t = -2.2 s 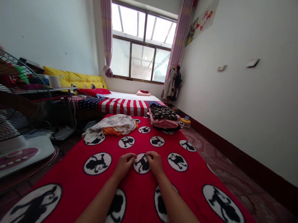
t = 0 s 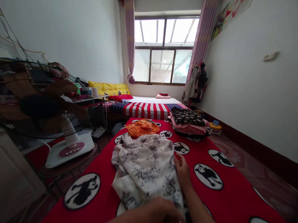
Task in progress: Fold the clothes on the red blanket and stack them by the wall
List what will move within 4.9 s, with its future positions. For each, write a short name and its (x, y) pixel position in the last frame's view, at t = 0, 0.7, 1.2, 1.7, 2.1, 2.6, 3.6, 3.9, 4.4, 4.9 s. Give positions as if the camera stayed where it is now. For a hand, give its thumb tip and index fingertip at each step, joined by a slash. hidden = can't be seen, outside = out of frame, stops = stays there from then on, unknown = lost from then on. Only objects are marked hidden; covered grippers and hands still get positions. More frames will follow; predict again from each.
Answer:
white floral-print shirt: (147, 170) (144, 172) (138, 168) (143, 160) (147, 155) (150, 158) (167, 165) (149, 180) (147, 180) (148, 169)
left hand: (172, 220)/(181, 210) (138, 159)/(138, 152) (110, 149)/(114, 147) (111, 149)/(113, 147) (116, 149)/(117, 147) (128, 152)/(127, 146) (128, 161)/(129, 163) (96, 190)/(97, 193) (123, 172)/(126, 170) (132, 124)/(130, 118)

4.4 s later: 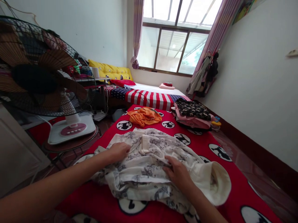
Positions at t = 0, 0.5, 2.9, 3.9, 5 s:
white floral-print shirt: (151, 166) (152, 156) (152, 170) (154, 167) (148, 157)
left hand: (125, 156)/(128, 154) (137, 110)/(136, 103) (115, 137)/(115, 137) (126, 199)/(130, 199) (145, 148)/(145, 150)
right hand: (167, 167)/(163, 158) (178, 123)/(181, 116) (227, 168)/(226, 168) (187, 194)/(182, 198) (166, 141)/(162, 140)

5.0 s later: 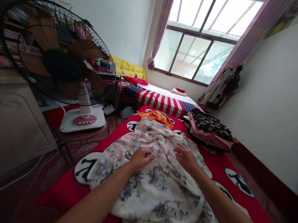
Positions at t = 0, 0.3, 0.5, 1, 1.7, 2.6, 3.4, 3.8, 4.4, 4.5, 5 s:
white floral-print shirt: (156, 168) (154, 161) (153, 159) (154, 164) (162, 179) (161, 181) (161, 182) stops
left hand: (154, 158)/(153, 159) (155, 161)/(153, 160) (155, 161)/(154, 160) (155, 159)/(154, 159) (153, 157)/(153, 160) (154, 156)/(152, 161) (153, 159)/(151, 165) (153, 158)/(147, 163) (155, 160)/(152, 164) (154, 160)/(152, 163) (145, 150)/(149, 145)
right hand: (178, 154)/(173, 152) (158, 136)/(153, 134) (158, 132)/(154, 130) (155, 137)/(155, 137) (158, 159)/(157, 161) (157, 159)/(156, 158) (156, 161)/(155, 161) (157, 160)/(155, 162) (157, 160)/(157, 161) (158, 159)/(158, 161) (162, 162)/(162, 162)

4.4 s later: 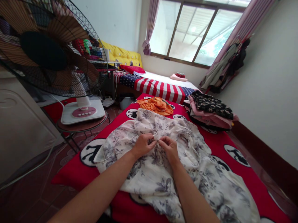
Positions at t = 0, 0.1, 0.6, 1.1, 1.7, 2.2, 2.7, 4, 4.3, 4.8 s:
left hand: (156, 141)/(153, 145) (155, 141)/(153, 145) (146, 133)/(150, 129) (153, 137)/(155, 138) (154, 134)/(152, 139) (156, 141)/(155, 142) (156, 141)/(156, 142) (155, 143)/(157, 143) stops

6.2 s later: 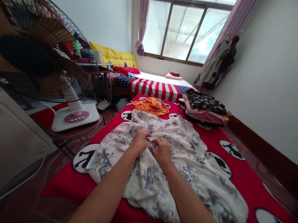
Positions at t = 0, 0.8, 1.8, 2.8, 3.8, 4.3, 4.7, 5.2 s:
left hand: (146, 140)/(151, 138) (148, 133)/(148, 135) (153, 138)/(154, 138) (157, 140)/(155, 143) (159, 140)/(156, 143) (156, 144)/(157, 142) stops
right hand: (151, 146)/(152, 144) (152, 148)/(152, 142) (161, 141)/(160, 140) (161, 141)/(159, 141) (158, 142)/(156, 143) (158, 144)/(156, 138) (158, 142)/(158, 144) (159, 142)/(158, 143)

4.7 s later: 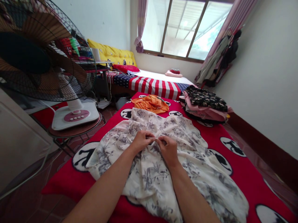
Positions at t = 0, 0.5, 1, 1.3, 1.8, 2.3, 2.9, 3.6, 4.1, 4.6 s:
left hand: (156, 139)/(156, 140) (156, 139)/(156, 140) (157, 138)/(158, 138) (146, 133)/(149, 133) (155, 137)/(160, 137) (157, 143)/(160, 142) (157, 139)/(158, 141) (158, 138)/(158, 139) (155, 142)/(159, 141) (157, 139)/(157, 142)
right hand: (158, 140)/(158, 141) (159, 139)/(158, 141) (159, 139)/(159, 140) (162, 140)/(163, 140) (164, 145)/(163, 148) (163, 140)/(161, 139) (160, 146)/(159, 147) (163, 147)/(161, 146) (163, 144)/(161, 144) (164, 142)/(161, 143)

